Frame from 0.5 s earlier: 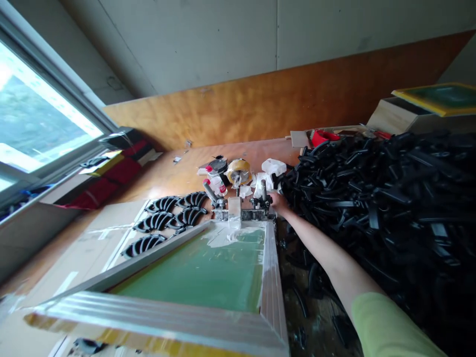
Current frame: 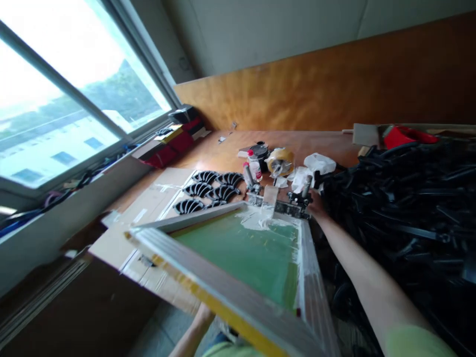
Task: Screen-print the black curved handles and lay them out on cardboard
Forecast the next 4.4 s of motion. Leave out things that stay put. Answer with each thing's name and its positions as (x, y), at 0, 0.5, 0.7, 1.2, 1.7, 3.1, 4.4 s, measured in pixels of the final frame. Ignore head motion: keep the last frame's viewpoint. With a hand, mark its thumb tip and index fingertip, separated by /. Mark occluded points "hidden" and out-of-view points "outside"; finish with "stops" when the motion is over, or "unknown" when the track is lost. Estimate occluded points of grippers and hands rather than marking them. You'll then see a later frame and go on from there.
white wiping cloth: hidden (284, 269) (237, 276) (222, 291) (214, 290) (203, 299) (207, 281)
black curved handle: hidden (195, 312) (192, 322) (189, 334) (183, 335) hidden (171, 328)
right hand: (301, 199)/(298, 194) (287, 272)/(283, 261) (243, 285)/(237, 280) (225, 308)/(215, 296) (217, 306)/(211, 297) (204, 294)/(210, 293) (207, 283)/(216, 284)

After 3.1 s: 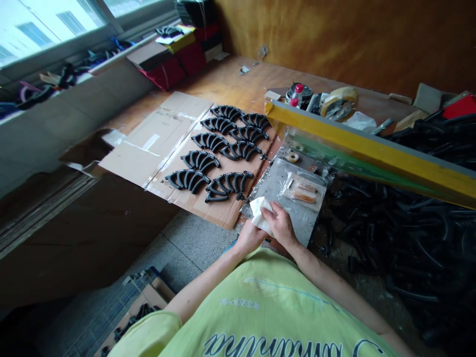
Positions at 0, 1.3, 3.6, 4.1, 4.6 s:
white wiping cloth: (260, 211) (273, 197) hidden hidden hidden
left hand: (272, 227)/(268, 226) (283, 227)/(274, 231) (268, 222)/(269, 221) (263, 220)/(265, 218) (234, 196)/(235, 196)
right hand: (264, 207)/(263, 209) (278, 197)/(278, 200) (350, 206)/(346, 204) unknown

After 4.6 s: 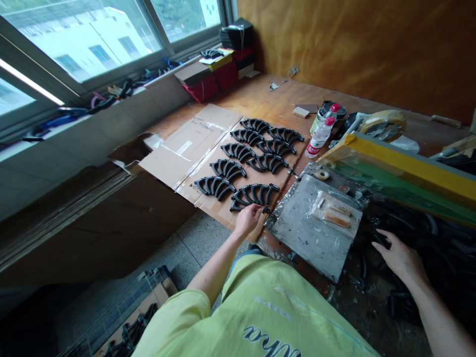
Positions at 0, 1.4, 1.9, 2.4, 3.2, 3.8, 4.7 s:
white wiping cloth: hidden hidden hidden (416, 178) (382, 271) (328, 233) (294, 224)
black curved handle: (242, 203) (288, 221) hidden hidden hidden hidden hidden
left hand: (261, 210)/(261, 209) (295, 233)/(296, 232) unknown
right hand: (374, 242)/(376, 232) (401, 205)/(396, 200) unknown

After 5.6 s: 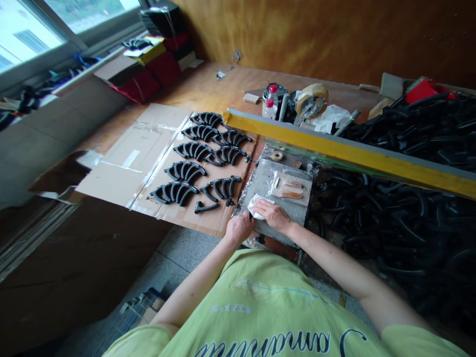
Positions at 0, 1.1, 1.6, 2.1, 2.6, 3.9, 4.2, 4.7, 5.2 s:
screen-printing frame with green mesh: (338, 154) (338, 154) (338, 154) (338, 154) (338, 154) (297, 190) (281, 205) stops
small wooden squeegee: (303, 135) (303, 135) (303, 135) (303, 135) (303, 135) (303, 135) (297, 153) (294, 167) (286, 179)
black curved handle: hidden hidden (382, 167) (285, 186) (282, 185) hidden hidden hidden hidden
right hand: (263, 212)/(252, 209) (346, 161)/(339, 157) (380, 170)/(372, 167) (289, 190)/(282, 186) (273, 195)/(274, 178) unknown

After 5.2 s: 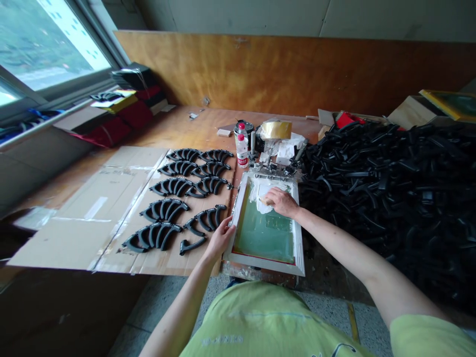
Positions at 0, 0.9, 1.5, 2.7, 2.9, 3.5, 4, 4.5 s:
screen-printing frame with green mesh: (266, 222) (295, 176) (298, 168) stops
small wooden squeegee: (266, 200) (275, 159) stops
black curved handle: hidden (272, 205) (226, 235) hidden hidden hidden hidden hidden
bunch of black curved handles: (208, 219) (208, 219) (208, 219) (205, 221) (206, 220) (206, 216) (203, 211) (208, 211)
left hand: (235, 226)/(233, 218) (221, 164)/(234, 165) (221, 234)/(228, 241) (195, 237)/(193, 237) (198, 233)/(198, 234) (204, 227)/(206, 229) (199, 221)/(199, 221) (194, 247)/(190, 246)
right hand: (272, 203)/(268, 205) (289, 202)/(287, 197) (237, 245)/(231, 242) (215, 224)/(215, 220) (217, 220)/(217, 221) (222, 217)/(219, 218) (215, 216)/(214, 216) (225, 219)/(220, 218)

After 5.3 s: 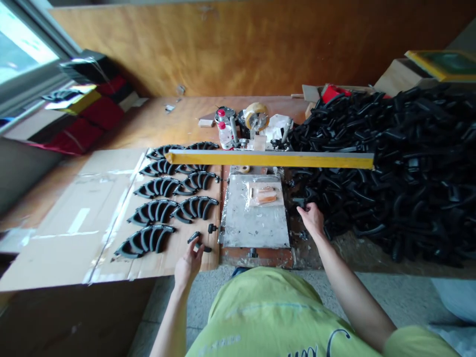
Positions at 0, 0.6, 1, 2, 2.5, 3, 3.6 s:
screen-printing frame with green mesh: (269, 160) (269, 160) (272, 158) hidden hidden (245, 178) (266, 161)
white wiping cloth: hidden hidden hidden hidden hidden (314, 140) (287, 201)
black curved handle: (300, 203) (260, 195) (261, 194) hidden hidden hidden (261, 192)
left hand: (201, 246)/(197, 240) (213, 223)/(211, 216) (189, 159)/(203, 160) unknown
right hand: (297, 207)/(301, 207) (264, 197)/(257, 194) (268, 194)/(259, 192) (287, 152)/(282, 153) unknown

